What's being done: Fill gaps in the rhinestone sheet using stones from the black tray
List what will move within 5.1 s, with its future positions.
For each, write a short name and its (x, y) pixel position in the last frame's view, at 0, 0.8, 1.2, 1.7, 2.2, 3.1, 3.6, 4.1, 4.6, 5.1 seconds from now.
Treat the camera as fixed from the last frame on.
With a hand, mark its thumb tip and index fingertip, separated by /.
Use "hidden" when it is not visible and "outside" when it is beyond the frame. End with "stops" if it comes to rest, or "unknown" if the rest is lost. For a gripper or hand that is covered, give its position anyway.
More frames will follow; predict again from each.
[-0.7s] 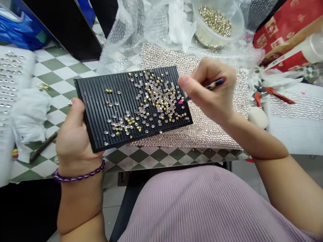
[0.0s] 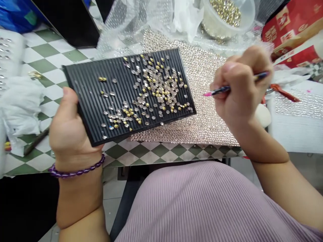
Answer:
pink-tipped rhinestone picker pen: (235, 85) (212, 126) (212, 100) (206, 101) (212, 127) (206, 100) (211, 98) (208, 94) (209, 93) (226, 111)
left hand: (67, 88)/(89, 83) (63, 87)/(85, 79) (68, 88)/(88, 81) (68, 88)/(91, 80) (61, 87)/(82, 79) (62, 88)/(82, 79) (63, 89)/(81, 78) (64, 90)/(81, 83) (64, 89)/(86, 81) (60, 89)/(76, 82)
right hand: (221, 70)/(238, 90) (204, 120)/(216, 131) (201, 86)/(219, 104) (196, 87)/(212, 101) (202, 121)/(215, 131) (194, 87)/(212, 102) (199, 82)/(218, 101) (196, 78)/(211, 95) (195, 77)/(211, 95) (213, 99)/(226, 115)

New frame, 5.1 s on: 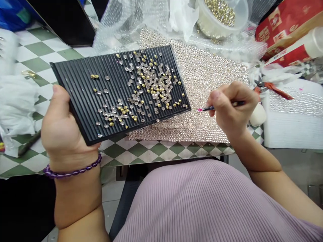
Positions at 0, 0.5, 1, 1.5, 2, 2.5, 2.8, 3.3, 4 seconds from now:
pink-tipped rhinestone picker pen: (222, 106) (204, 121) (209, 120) (205, 121) (206, 99) (196, 100) (219, 103) (201, 124) (201, 124)
left hand: (55, 86)/(71, 79) (59, 84)/(80, 79) (62, 86)/(76, 81) (55, 86)/(68, 78) (61, 86)/(76, 78) (62, 86)/(81, 77) (56, 85)/(81, 73) (55, 86)/(67, 78) (54, 86)/(69, 79)
right hand: (209, 94)/(222, 110) (195, 116)/(205, 125) (197, 115)/(207, 124) (195, 116)/(206, 125) (193, 85)/(212, 101) (182, 89)/(201, 102) (206, 90)/(222, 108) (191, 121)/(201, 129) (192, 120)/(202, 127)

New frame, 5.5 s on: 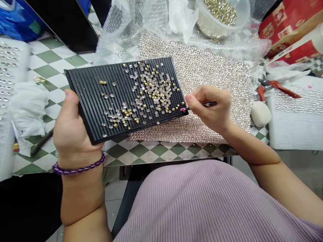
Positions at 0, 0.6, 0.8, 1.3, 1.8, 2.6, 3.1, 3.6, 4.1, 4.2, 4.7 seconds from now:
pink-tipped rhinestone picker pen: (200, 106) (210, 121) (206, 124) (203, 124) (203, 123) (187, 108) (194, 104) (188, 105) (197, 98) (196, 100) (203, 100)
left hand: (67, 89)/(87, 80) (62, 89)/(85, 78) (63, 90)/(79, 80) (59, 89)/(81, 79) (64, 90)/(81, 81) (67, 90)/(89, 80) (67, 89)/(89, 80) (66, 90)/(88, 80) (66, 89)/(87, 81) (67, 90)/(87, 81) (67, 89)/(90, 78)
right hand: (189, 98)/(203, 110) (199, 115)/(212, 124) (195, 119)/(206, 128) (193, 118)/(204, 127) (193, 119)/(203, 127) (175, 96)/(190, 110) (179, 90)/(195, 104) (173, 95)/(187, 108) (185, 83)/(199, 97) (185, 88)/(198, 100) (193, 86)/(204, 100)

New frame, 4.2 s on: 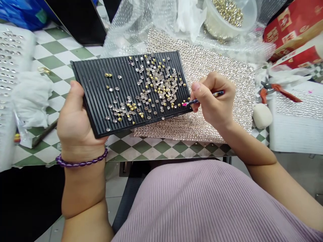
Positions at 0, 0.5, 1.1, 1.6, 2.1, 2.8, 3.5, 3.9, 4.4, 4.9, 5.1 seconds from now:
pink-tipped rhinestone picker pen: (204, 98) (210, 98) (196, 104) (216, 105) (204, 121) (215, 114) (181, 113) (176, 111) (178, 113) (176, 111) (175, 112)
left hand: (75, 81)/(95, 73) (75, 80)/(98, 71) (74, 81)/(98, 71) (70, 81)/(96, 71) (69, 78)/(95, 70) (70, 79)/(94, 71) (71, 81)/(96, 76) stops
right hand: (194, 85)/(205, 98) (202, 83)/(211, 99) (183, 94)/(196, 108) (205, 92)/(219, 109) (194, 116)/(204, 125) (201, 103)/(216, 119) (167, 103)/(186, 117) (163, 102)/(182, 116) (163, 106)/(182, 118) (160, 105)/(179, 116) (158, 106)/(175, 117)

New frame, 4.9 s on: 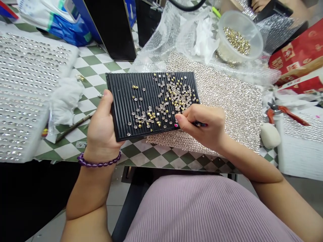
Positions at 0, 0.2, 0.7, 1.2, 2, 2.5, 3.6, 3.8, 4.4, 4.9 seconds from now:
pink-tipped rhinestone picker pen: (192, 124) (191, 124) (190, 126) (190, 125) (189, 125) (191, 124) (211, 137) (208, 137) stops
right hand: (178, 118)/(194, 129) (176, 118)/(190, 129) (177, 119)/(192, 131) (176, 118)/(191, 130) (175, 118)/(191, 130) (177, 117)/(193, 129) (201, 130)/(211, 140) (200, 131)/(209, 140) (199, 128)/(208, 137) (200, 131)/(208, 140)

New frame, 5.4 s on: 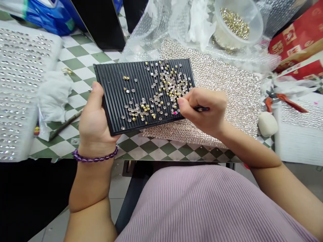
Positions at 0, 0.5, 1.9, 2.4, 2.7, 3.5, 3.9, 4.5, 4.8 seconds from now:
pink-tipped rhinestone picker pen: (193, 110) (201, 109) (204, 125) (203, 125) (206, 126) (200, 105) (208, 105) (219, 92) (212, 119)
left hand: (95, 81)/(120, 77) (94, 81)/(116, 77) (93, 81)/(116, 76) (92, 81)/(116, 78) (94, 81)/(117, 76) (94, 82)/(117, 75) (96, 81)/(119, 78) (94, 81)/(117, 79) (90, 80)/(114, 75)
right hand: (182, 99)/(198, 113) (192, 94)/(206, 111) (195, 120)/(205, 129) (194, 120)/(205, 129) (195, 120)/(205, 129) (186, 95)/(198, 107) (198, 90)/(213, 106) (221, 63)/(223, 86) (202, 107)/(214, 121)

